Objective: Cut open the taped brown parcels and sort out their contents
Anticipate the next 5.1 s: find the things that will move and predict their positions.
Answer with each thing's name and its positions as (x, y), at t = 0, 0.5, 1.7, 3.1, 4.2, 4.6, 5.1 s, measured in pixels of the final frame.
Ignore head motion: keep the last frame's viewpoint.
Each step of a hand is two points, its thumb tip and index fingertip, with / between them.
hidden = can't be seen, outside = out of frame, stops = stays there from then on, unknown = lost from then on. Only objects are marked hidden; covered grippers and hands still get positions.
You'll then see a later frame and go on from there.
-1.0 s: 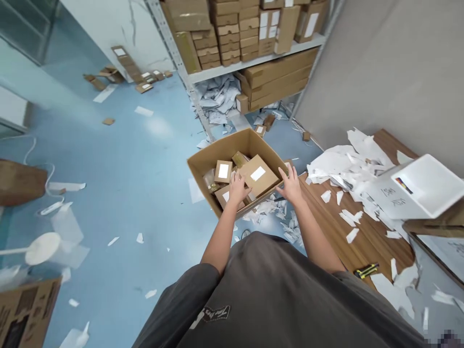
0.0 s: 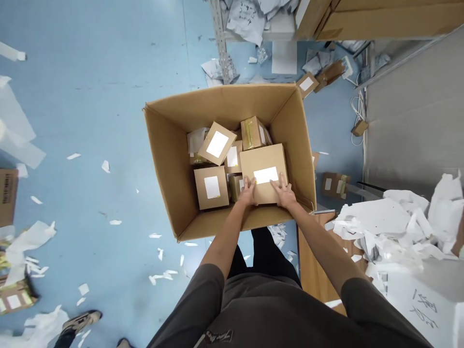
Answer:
taped brown cardboard parcel: (264, 173) (264, 172) (384, 317) (383, 300) outside outside outside
left hand: (257, 207)/(255, 178) (254, 209)/(255, 180) (314, 302)/(358, 305) (342, 324)/(368, 336) outside outside/(426, 319) outside/(432, 344)
right hand: (279, 205)/(270, 181) (280, 205)/(270, 179) (330, 333)/(367, 329) (330, 299)/(353, 298) outside outside outside

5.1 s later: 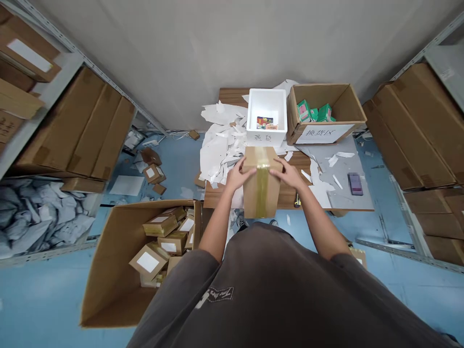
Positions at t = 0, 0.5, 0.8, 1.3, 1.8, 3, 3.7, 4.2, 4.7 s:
taped brown cardboard parcel: (262, 182) (266, 181) (265, 175) (266, 171) (262, 170) (260, 168) (266, 170) stops
yellow and black utility knife: (297, 199) (297, 199) (297, 199) (297, 199) (297, 199) (299, 192) (275, 150) (259, 153) (263, 166)
left hand: (255, 171)/(246, 158) (259, 199)/(252, 175) (262, 201)/(256, 178) (257, 163)/(246, 152) unknown
right hand: (269, 172)/(274, 160) (272, 195)/(275, 173) (273, 204)/(272, 179) (274, 159)/(280, 148) (271, 163)/(277, 151) (298, 194)/(301, 192) (274, 155)/(275, 146) (261, 160)/(261, 150) (265, 176)/(267, 164)

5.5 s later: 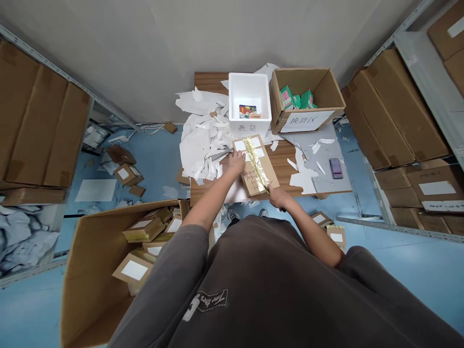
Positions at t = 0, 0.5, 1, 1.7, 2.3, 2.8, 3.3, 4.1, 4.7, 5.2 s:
taped brown cardboard parcel: (255, 165) (254, 165) (249, 166) (244, 173) (244, 172) (244, 169) (244, 173) (249, 175) (253, 172) (244, 167)
yellow and black utility knife: (269, 190) (280, 177) (281, 169) (283, 179) (290, 184) (283, 182) (316, 171) (270, 148) (275, 183) (281, 148)
left hand: (248, 176)/(246, 153) (248, 179)/(258, 168) (251, 190)/(261, 179) (260, 194)/(262, 174) (261, 179)/(260, 160) (259, 176)/(257, 156) (260, 177)/(256, 160) (246, 182)/(240, 171) (240, 192)/(257, 186) (263, 187)/(260, 167)
right hand: (273, 198)/(268, 192) (271, 181)/(283, 171) (268, 177)/(279, 163) (281, 179)/(280, 183) (287, 183)/(287, 187) (281, 185)/(279, 180) (306, 181)/(310, 178) (260, 150)/(270, 148) (263, 185)/(271, 182) (269, 153)/(271, 152)

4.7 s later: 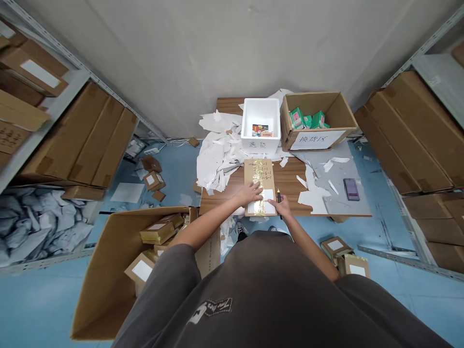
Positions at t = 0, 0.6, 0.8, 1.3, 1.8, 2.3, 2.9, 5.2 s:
taped brown cardboard parcel: (260, 187) (251, 182) stops
yellow and black utility knife: (279, 199) (281, 165) (283, 187) (297, 197) (293, 204) (286, 192) (287, 185) (268, 192)
left hand: (245, 205)/(262, 201) (268, 202)/(267, 182) (267, 201)/(265, 176) (267, 202)/(265, 174) (268, 198)/(265, 176) (264, 185)/(265, 165) (267, 180)/(264, 169) (241, 191)/(241, 191)
right hand: (268, 200)/(277, 198) (275, 170)/(278, 169) (283, 188)/(285, 192) (282, 191)/(290, 195) (279, 198)/(286, 204) (285, 193)/(284, 196) (290, 190)/(295, 189) (264, 187)/(258, 182)

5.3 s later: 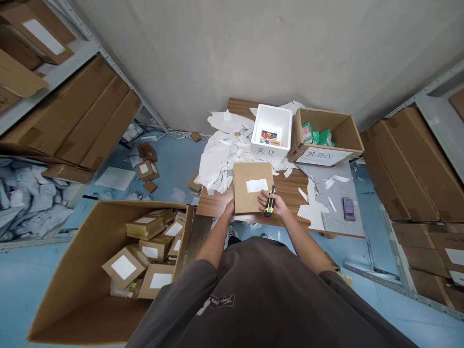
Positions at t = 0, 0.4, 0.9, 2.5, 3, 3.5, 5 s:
taped brown cardboard parcel: (254, 187) (254, 188) (254, 183) (255, 184) (255, 184) (258, 184) (245, 192)
yellow and black utility knife: (270, 203) (278, 206) (271, 203) hidden hidden (282, 220) (275, 187)
right hand: (269, 196)/(262, 190) (277, 200)/(272, 195) (269, 198)/(263, 189) unknown

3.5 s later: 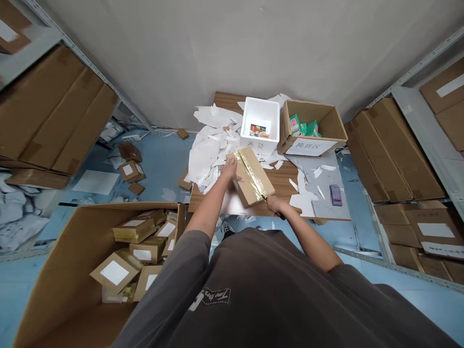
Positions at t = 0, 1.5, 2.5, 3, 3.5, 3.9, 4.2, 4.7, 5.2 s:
taped brown cardboard parcel: (250, 176) (237, 185) (236, 185) (235, 185) (235, 186) (236, 187) (240, 188) (246, 185) (253, 186)
yellow and black utility knife: (276, 209) (267, 178) (277, 209) (271, 199) (266, 197) (288, 191) (267, 191) (271, 161) (269, 190)
left hand: (243, 182)/(238, 158) (249, 206)/(255, 190) (250, 209)/(257, 188) (252, 196)/(251, 172) (253, 190)/(251, 175) (254, 191)/(252, 176) (239, 185)/(237, 169) (241, 189)/(226, 180) (243, 201)/(236, 185)
right hand: (263, 206)/(266, 204) (260, 188)/(266, 179) (266, 202)/(272, 211) (270, 198)/(270, 203) (265, 200)/(268, 197) (286, 194)/(287, 195) (255, 196)/(263, 194) (263, 168)/(273, 163) (257, 191)/(266, 188)

